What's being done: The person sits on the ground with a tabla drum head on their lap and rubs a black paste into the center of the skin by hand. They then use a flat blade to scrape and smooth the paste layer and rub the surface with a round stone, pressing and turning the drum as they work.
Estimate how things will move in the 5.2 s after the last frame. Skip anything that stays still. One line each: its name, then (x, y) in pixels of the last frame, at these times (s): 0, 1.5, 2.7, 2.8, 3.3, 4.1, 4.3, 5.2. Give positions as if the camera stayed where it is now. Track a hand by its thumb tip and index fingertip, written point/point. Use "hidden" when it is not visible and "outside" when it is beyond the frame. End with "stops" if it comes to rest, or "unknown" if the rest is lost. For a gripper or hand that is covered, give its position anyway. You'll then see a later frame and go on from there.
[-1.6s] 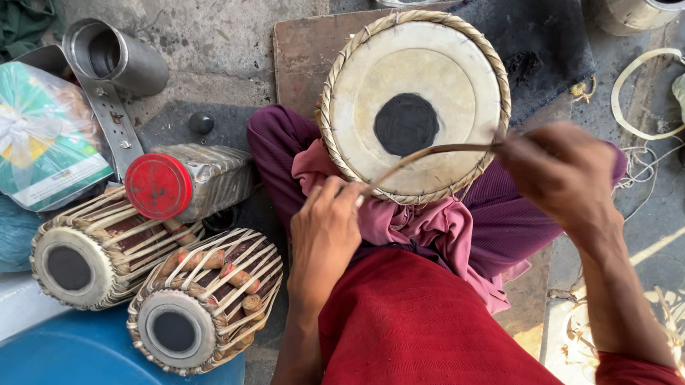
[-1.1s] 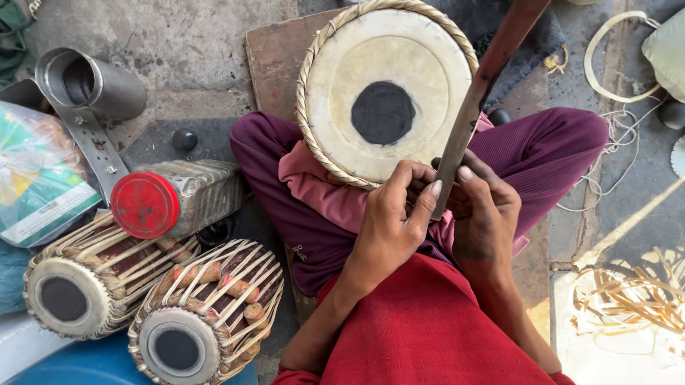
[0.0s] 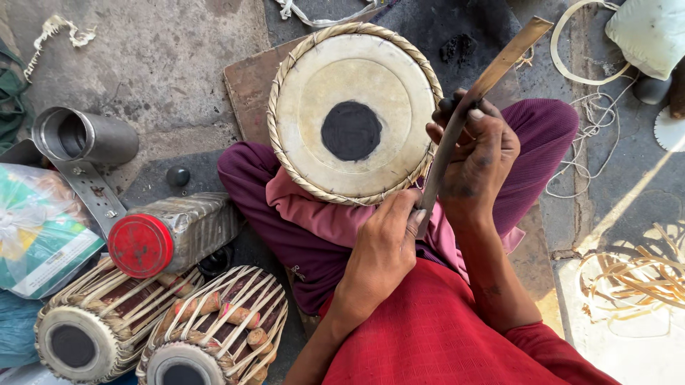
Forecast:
long flat metal blade: (462, 112) (425, 150) (400, 162) (398, 166) (413, 167) (472, 129) (502, 134) (531, 44)
dark blue-black cloth mat: (455, 43) (455, 43) (458, 33) (455, 29) (434, 35) (423, 35) stops
small lump of black paste: (447, 108) (467, 53) (458, 53) (458, 53) hidden hidden hidden hidden
left hand: (417, 213)/(419, 196) (404, 218)/(402, 215) (381, 222)/(381, 222) (382, 225)/(381, 225) (384, 232)/(381, 227) (422, 216)/(417, 209) (451, 225)/(448, 216) (296, 167)/(295, 163)
right hand: (484, 113)/(466, 97) (472, 45)/(472, 30) outside outside (452, 88)/(444, 64) (455, 157)/(483, 109) (511, 122)/(531, 92) (530, 29)/(526, 45)

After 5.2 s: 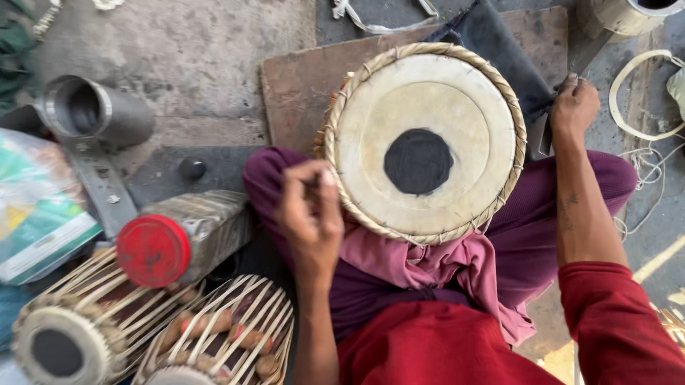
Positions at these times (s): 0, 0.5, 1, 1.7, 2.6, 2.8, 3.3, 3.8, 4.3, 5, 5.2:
long flat metal blade: (573, 80) (589, 85) (599, 109) (491, 183) (481, 185) (459, 196) (476, 201) (491, 184) (516, 107) (608, 175) (563, 148)
left hand: (327, 178)/(326, 172) (380, 104)/(358, 59) (369, 92)/(355, 59) (449, 180)/(474, 171) (414, 135)/(433, 124) (385, 154)/(417, 142) (430, 144)/(446, 135) (419, 145)/(440, 128) (436, 151)/(436, 145) (503, 220)/(492, 216) (475, 193)/(472, 190)
right hand: (574, 66)/(566, 81) (582, 86)/(571, 92) (606, 106)/(594, 103) (519, 216)/(516, 188) (488, 250)/(497, 221) (472, 266)/(483, 239) (482, 278)/(498, 235) (512, 275)/(524, 239) (594, 267)/(596, 294) (658, 172)/(673, 165) outside/(684, 140)

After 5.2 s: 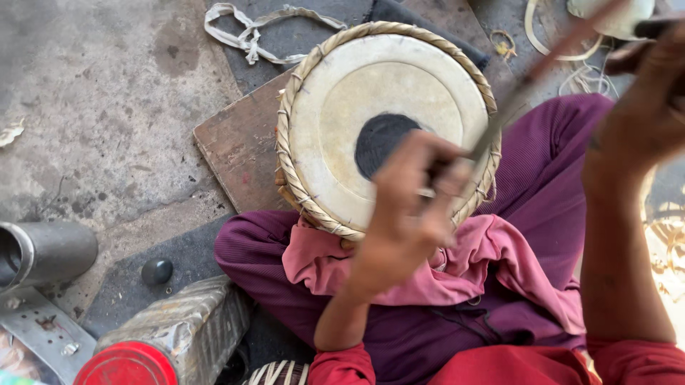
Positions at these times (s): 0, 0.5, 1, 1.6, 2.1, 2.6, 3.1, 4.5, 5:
long flat metal blade: (524, 86) (285, 74) (281, 97) hidden hidden hidden hidden hidden hidden
left hand: (462, 169)/(457, 169) (279, 106)/(275, 113) (248, 135)/(243, 129) (293, 85)/(298, 56) (337, 95)/(335, 57) (335, 93)/(339, 56) (329, 95)/(332, 62) (320, 96)/(323, 51) (318, 97)/(308, 61)
right hand: (651, 44)/(617, 46) (509, 66)/(506, 56) (545, 102)/(524, 97) (437, 237)/(409, 190) (426, 255)/(412, 172) (431, 239)/(423, 174) (437, 235)/(421, 170) (407, 232)/(392, 178) (410, 205)/(384, 168)

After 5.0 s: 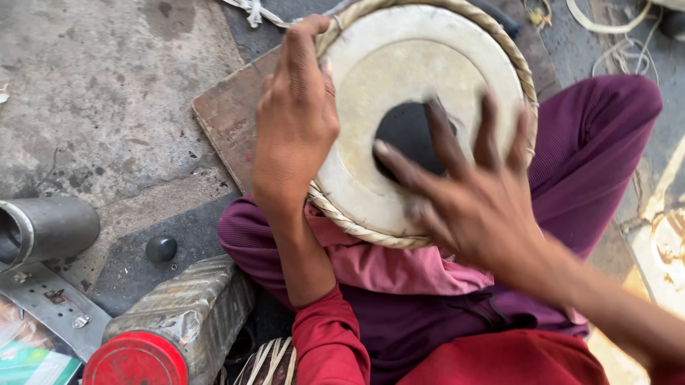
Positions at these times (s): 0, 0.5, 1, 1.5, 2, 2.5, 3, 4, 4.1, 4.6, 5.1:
left hand: (327, 69)/(317, 27) (335, 66)/(327, 37) (329, 73)/(327, 39) (330, 76)/(331, 45) (326, 71)/(327, 45) (329, 65)/(321, 45) (332, 55)/(327, 41) (330, 60)/(327, 44) (331, 56)/(326, 43) (328, 67)/(325, 49) (326, 73)/(324, 51)
right hand: (421, 189)/(395, 148) (419, 203)/(394, 156) (432, 194)/(410, 152) (454, 198)/(431, 156) (429, 228)/(419, 167) (413, 210)/(400, 144) (443, 240)/(424, 173) (415, 240)/(397, 169) (406, 226)/(390, 157) (426, 221)/(413, 166) (484, 245)/(471, 198)

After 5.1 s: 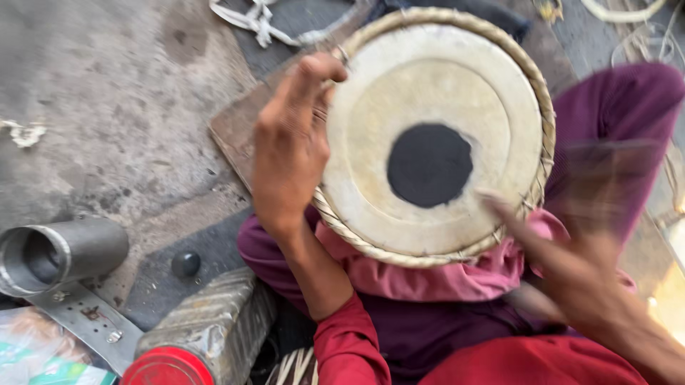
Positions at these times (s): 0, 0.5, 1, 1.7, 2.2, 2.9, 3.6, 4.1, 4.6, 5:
large tabla drum with cream skin: (432, 137) (432, 141) (432, 138) (430, 134) (428, 134) (429, 132) (399, 119) (370, 129) (364, 135) (359, 137)
round black polishing stone: hidden hidden hidden hidden hidden hidden (535, 102) (501, 81) (502, 65) (563, 72)
left hand: (336, 91)/(332, 70) (335, 91)/(341, 79) (329, 98)/(337, 87) (314, 100)/(329, 80) (315, 98)/(323, 81) (315, 90)/(329, 81) (322, 95)/(290, 48) (479, 170)/(452, 77) (401, 114)/(351, 51) (403, 116)/(364, 64)
right hand: (506, 251)/(489, 203) (516, 255)/(508, 198) (483, 268)/(462, 192) (462, 189)/(444, 137) (460, 219)/(443, 161) (458, 200)/(447, 146) (436, 158)/(418, 108) (486, 88)/(497, 74) (506, 40)/(488, 59) (594, 30)/(551, 47)

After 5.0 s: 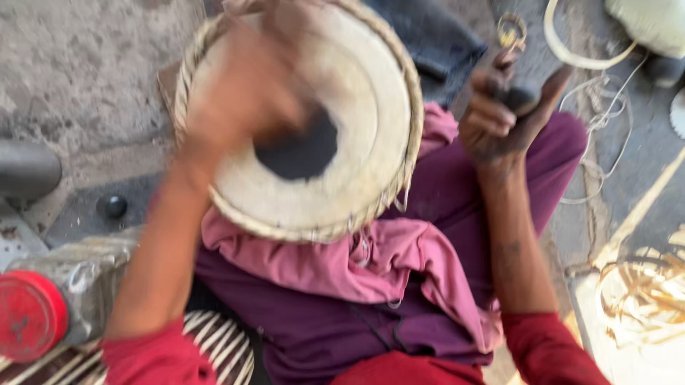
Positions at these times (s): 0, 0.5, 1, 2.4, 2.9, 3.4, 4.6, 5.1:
large tabla drum with cream skin: (300, 115) (318, 117) (376, 111) (404, 108) (406, 103) (407, 93) (401, 113) (394, 108)
round black polishing stone: (518, 98) (491, 98) (510, 83) hidden hidden hidden hidden hidden
left hand: (344, 104)/(318, 44) (410, 216)/(410, 168) (401, 228)/(399, 197) (349, 161)/(305, 118) (362, 162)/(318, 124) (371, 167)/(326, 141) (370, 193)/(334, 166) (371, 192)/(334, 167)
right hand: (560, 65)/(512, 71) (530, 78)/(498, 79) (524, 78)/(501, 84) (448, 27)/outside (471, 18)/outside (450, 19)/outside (452, 47)/(476, 13) (438, 1)/outside

